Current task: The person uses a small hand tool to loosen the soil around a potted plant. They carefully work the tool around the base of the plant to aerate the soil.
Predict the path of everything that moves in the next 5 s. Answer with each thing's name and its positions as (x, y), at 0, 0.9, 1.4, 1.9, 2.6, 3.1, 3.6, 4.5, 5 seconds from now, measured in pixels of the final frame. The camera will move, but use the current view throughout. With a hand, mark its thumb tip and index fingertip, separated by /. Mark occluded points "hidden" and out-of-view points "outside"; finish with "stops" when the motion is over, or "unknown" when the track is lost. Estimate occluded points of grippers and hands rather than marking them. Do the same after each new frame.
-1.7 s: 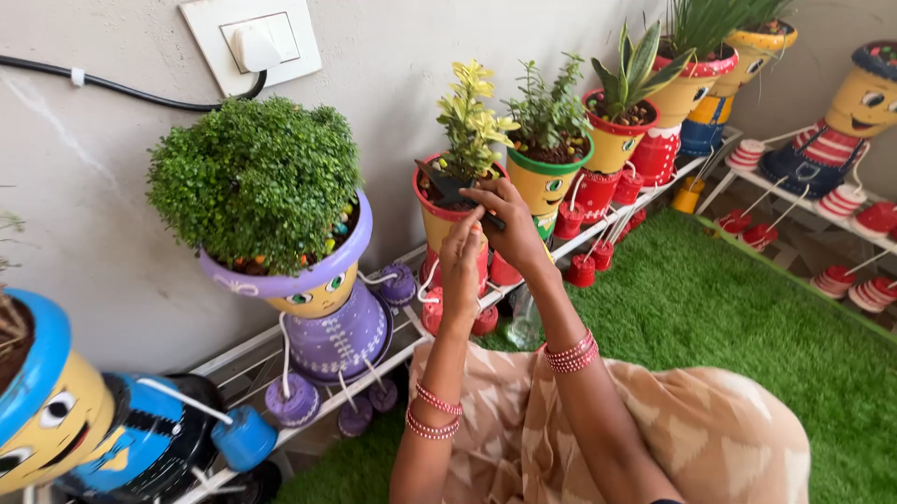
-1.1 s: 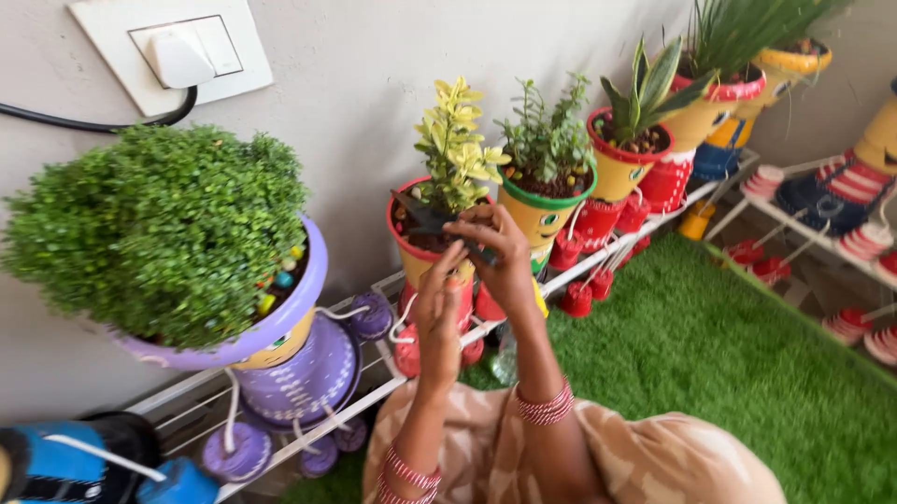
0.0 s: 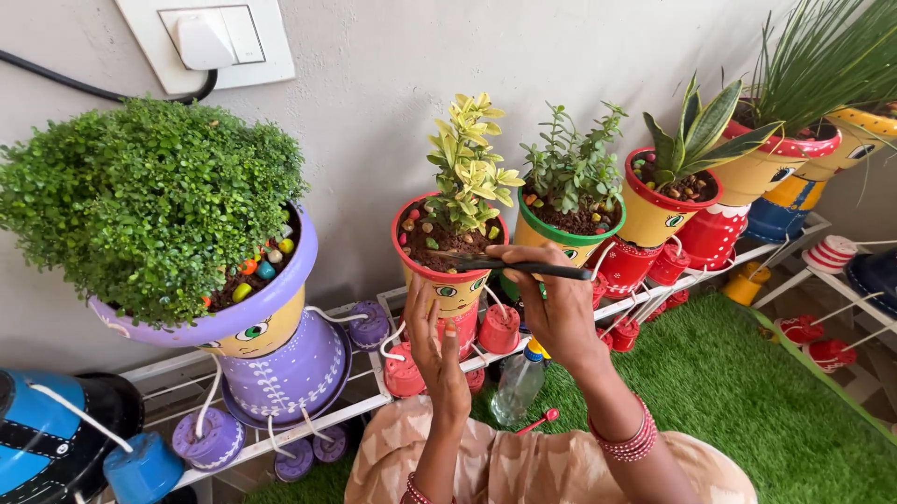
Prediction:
small black hand gardening tool: (512, 266) (502, 262) (505, 264) (536, 254) (550, 263) (533, 237) (519, 239) (515, 232) (545, 227)
left hand: (447, 322)/(424, 279) (458, 316)/(423, 273) (471, 322)/(430, 277) (460, 293)/(432, 248) (462, 292)/(440, 256) (471, 300)/(438, 256) (472, 315)/(429, 253) (474, 308)/(428, 251) (476, 304)/(440, 249)
right hand: (505, 265)/(511, 250) (497, 263)/(503, 251) (501, 269)/(504, 253) (531, 257)/(535, 245) (535, 271)/(543, 250) (531, 247)/(526, 227) (511, 250)/(506, 233) (506, 245)/(501, 227) (532, 238)/(532, 222)

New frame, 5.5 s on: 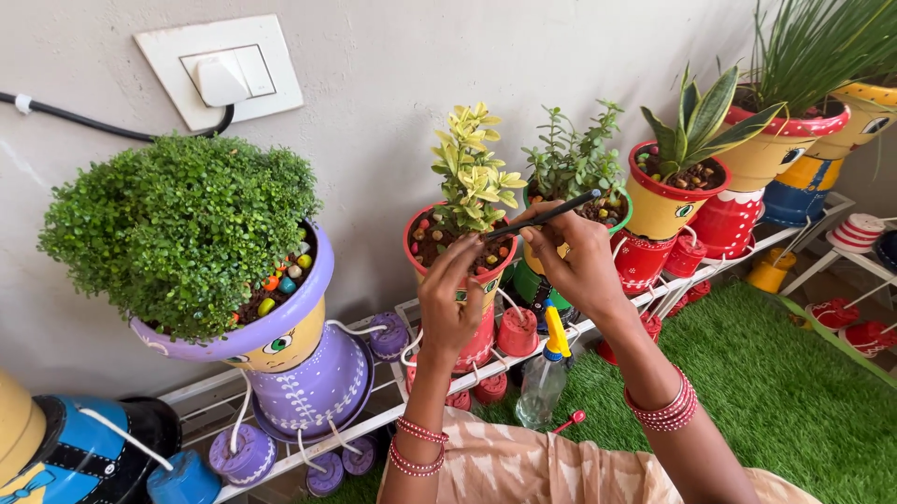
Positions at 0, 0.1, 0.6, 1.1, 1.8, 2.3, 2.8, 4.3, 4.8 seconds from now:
small black hand gardening tool: (535, 220) (540, 217) (547, 202) (563, 223) (549, 231) (555, 236) (545, 234) (509, 248) (501, 247)
left hand: (469, 279)/(478, 243) (455, 277)/(465, 248) (455, 278)/(463, 253) (457, 277)/(466, 239) (463, 278)/(466, 234) (463, 280)/(465, 233) (463, 279)/(465, 235) (437, 272)/(433, 228) (437, 274)/(431, 226)
right hand: (526, 231)/(526, 213) (530, 229)/(532, 208) (537, 212)/(545, 199) (549, 233)/(548, 214) (531, 237)/(535, 223) (535, 242)/(539, 225) (517, 240)/(529, 220) (481, 253)/(485, 238) (473, 250)/(476, 238)

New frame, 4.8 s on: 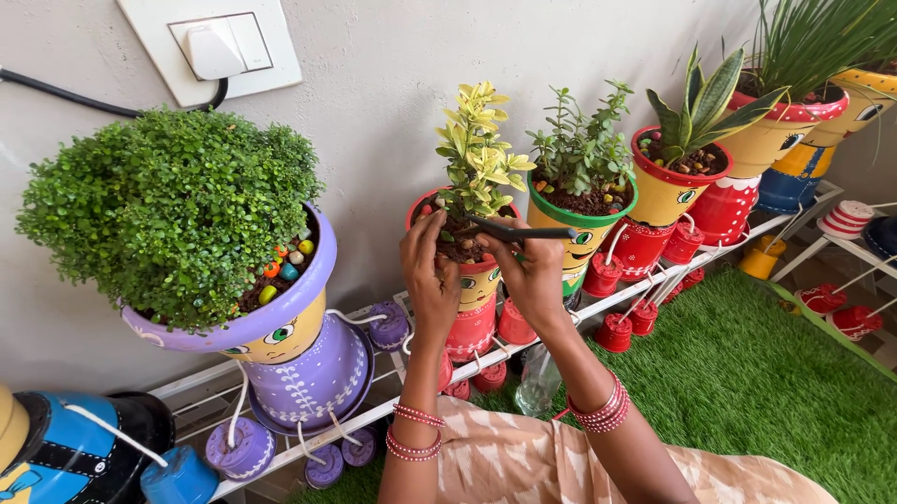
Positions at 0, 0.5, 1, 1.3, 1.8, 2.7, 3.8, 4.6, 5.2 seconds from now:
small black hand gardening tool: (513, 232) (468, 244) (497, 231) (464, 241) (483, 229) (488, 236) (497, 226) (529, 241) (495, 251)
right hand: (484, 236)/(487, 224) (463, 243)/(458, 219) (478, 233)/(477, 215) (459, 245)/(457, 227) (469, 234)/(471, 219) (476, 238)/(477, 221) (469, 238)/(470, 222) (490, 247)/(487, 233) (473, 258)/(474, 242)

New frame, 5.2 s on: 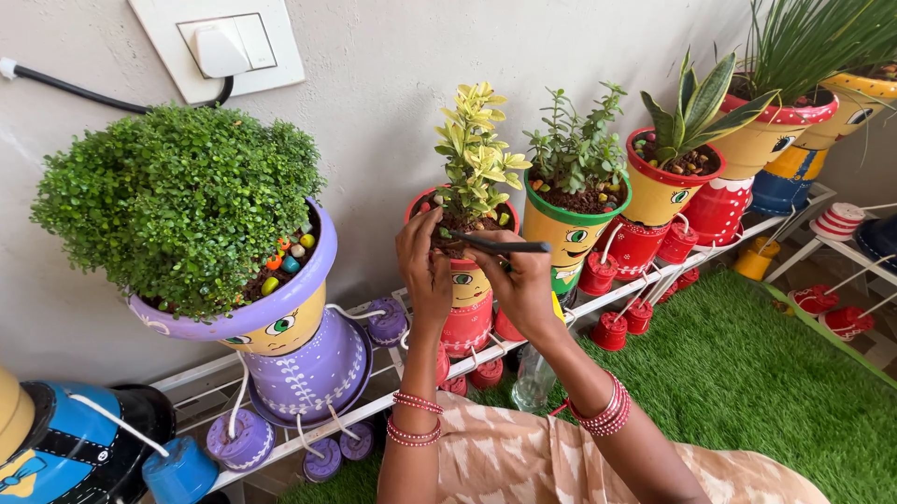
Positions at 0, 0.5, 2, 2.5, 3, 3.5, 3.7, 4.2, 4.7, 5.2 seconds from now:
small black hand gardening tool: (493, 245) (517, 235) (535, 216) (523, 221) (526, 228) (531, 230) (555, 238) (552, 230) (549, 232) (521, 255)
right hand: (472, 252)/(472, 236) (488, 238)/(488, 223) (512, 225)/(513, 208) (502, 223)/(505, 210) (507, 230)/(510, 216) (513, 231)/(514, 215) (526, 235)/(526, 220) (523, 231)/(525, 214) (518, 231)/(520, 219) (502, 250)/(503, 237)

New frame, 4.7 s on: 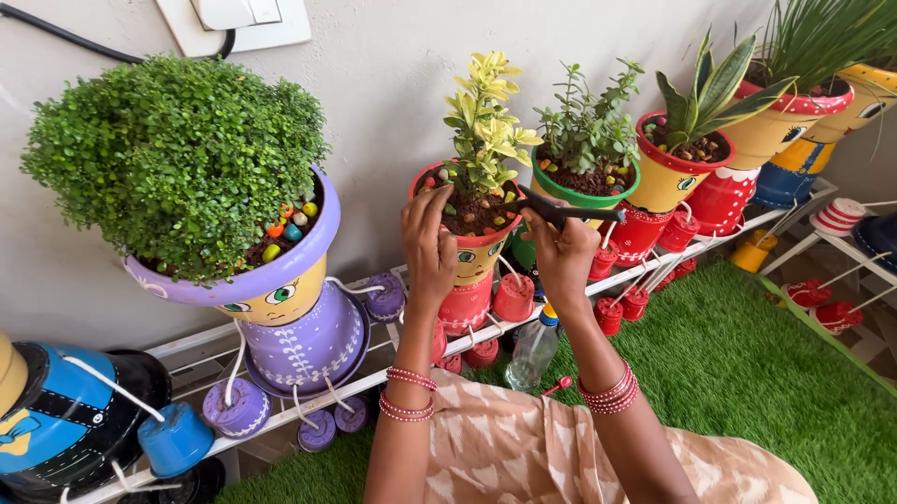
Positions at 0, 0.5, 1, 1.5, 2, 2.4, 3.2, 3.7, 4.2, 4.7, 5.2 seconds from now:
small black hand gardening tool: (559, 211) (529, 234) (543, 215) (534, 202) (532, 202) (529, 198) (533, 208) (524, 213) (533, 213) (501, 228) (505, 227)
right hand: (527, 209)/(531, 196) (510, 227)/(513, 214) (519, 221)/(517, 210) (504, 210)/(507, 191) (504, 213)/(509, 197) (506, 208)/(510, 194) (494, 214)/(496, 203) (490, 219)/(492, 208) (494, 218)/(494, 206) (476, 228)/(480, 211) (484, 230)/(484, 211)

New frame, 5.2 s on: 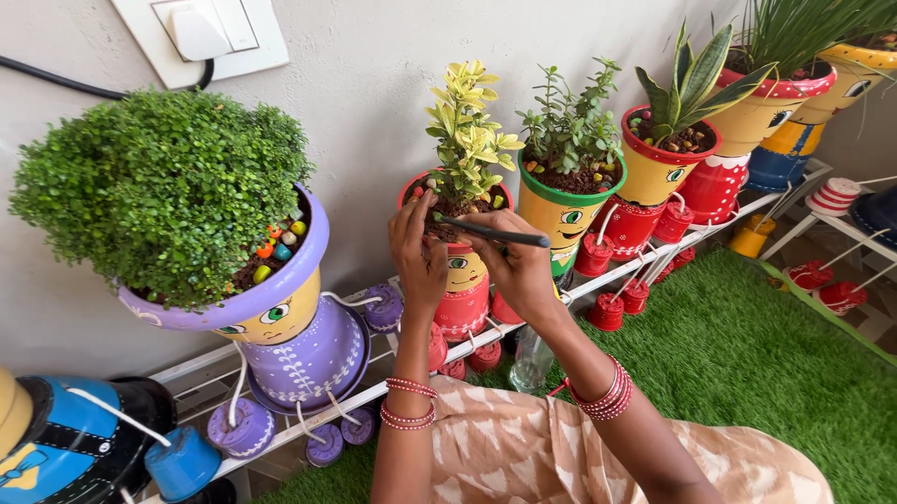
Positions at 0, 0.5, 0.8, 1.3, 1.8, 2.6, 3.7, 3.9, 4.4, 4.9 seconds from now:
small black hand gardening tool: (491, 232) (504, 224) (487, 217) (495, 205) (473, 215) (485, 208) (476, 240) (526, 222) (515, 231) (515, 235)
right hand: (470, 236)/(469, 218) (474, 228)/(477, 210) (462, 225)/(461, 211) (471, 219)/(468, 204) (455, 229)/(455, 212) (464, 225)/(464, 214) (463, 246)/(460, 227) (491, 223)/(490, 211) (484, 233)/(484, 217) (490, 232)/(492, 217)

